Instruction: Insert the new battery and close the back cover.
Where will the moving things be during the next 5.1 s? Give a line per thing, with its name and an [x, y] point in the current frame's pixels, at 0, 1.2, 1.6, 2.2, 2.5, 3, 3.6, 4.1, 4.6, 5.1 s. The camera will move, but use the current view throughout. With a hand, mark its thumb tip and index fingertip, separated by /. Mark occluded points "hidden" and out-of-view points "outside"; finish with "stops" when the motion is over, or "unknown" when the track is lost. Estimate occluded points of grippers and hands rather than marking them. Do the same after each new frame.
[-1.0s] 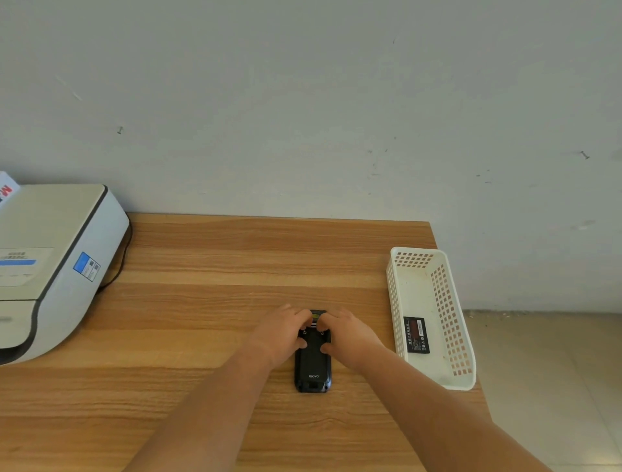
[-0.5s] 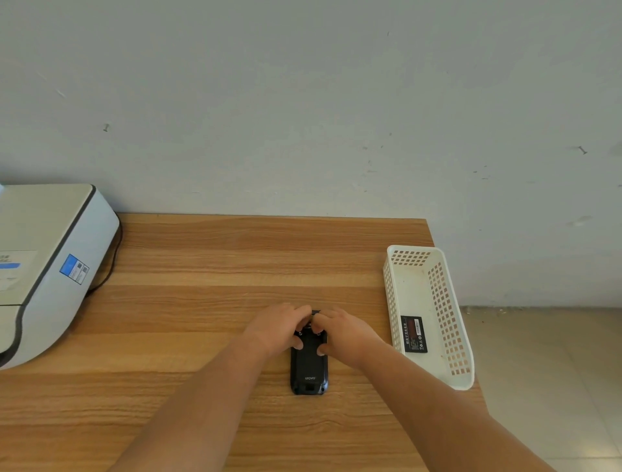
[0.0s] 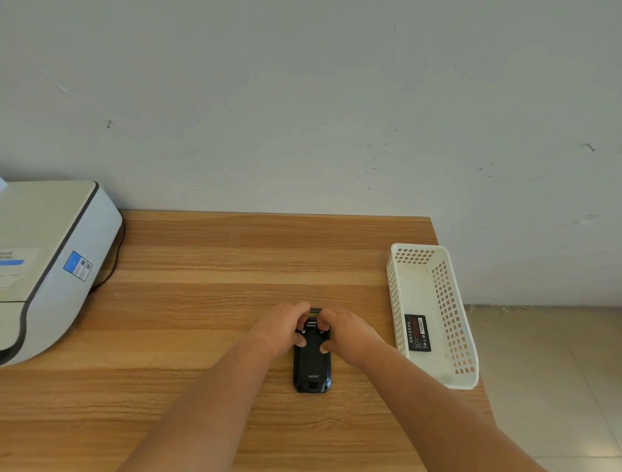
left hand: [304, 338]/[303, 326] [304, 338]/[303, 326] [301, 337]/[301, 326] [303, 341]/[300, 329] [307, 346]/[298, 331] [307, 349]/[295, 335] [307, 334]/[295, 328] [305, 332]/[294, 327] [308, 344]/[297, 325] [307, 364]/[297, 332]
right hand: [321, 347]/[320, 326] [322, 341]/[321, 324] [322, 342]/[323, 325] [323, 343]/[324, 326] [323, 342]/[325, 326] [324, 342]/[327, 327] [314, 338]/[330, 333] [317, 335]/[328, 332] [318, 343]/[329, 335] [317, 363]/[328, 343]

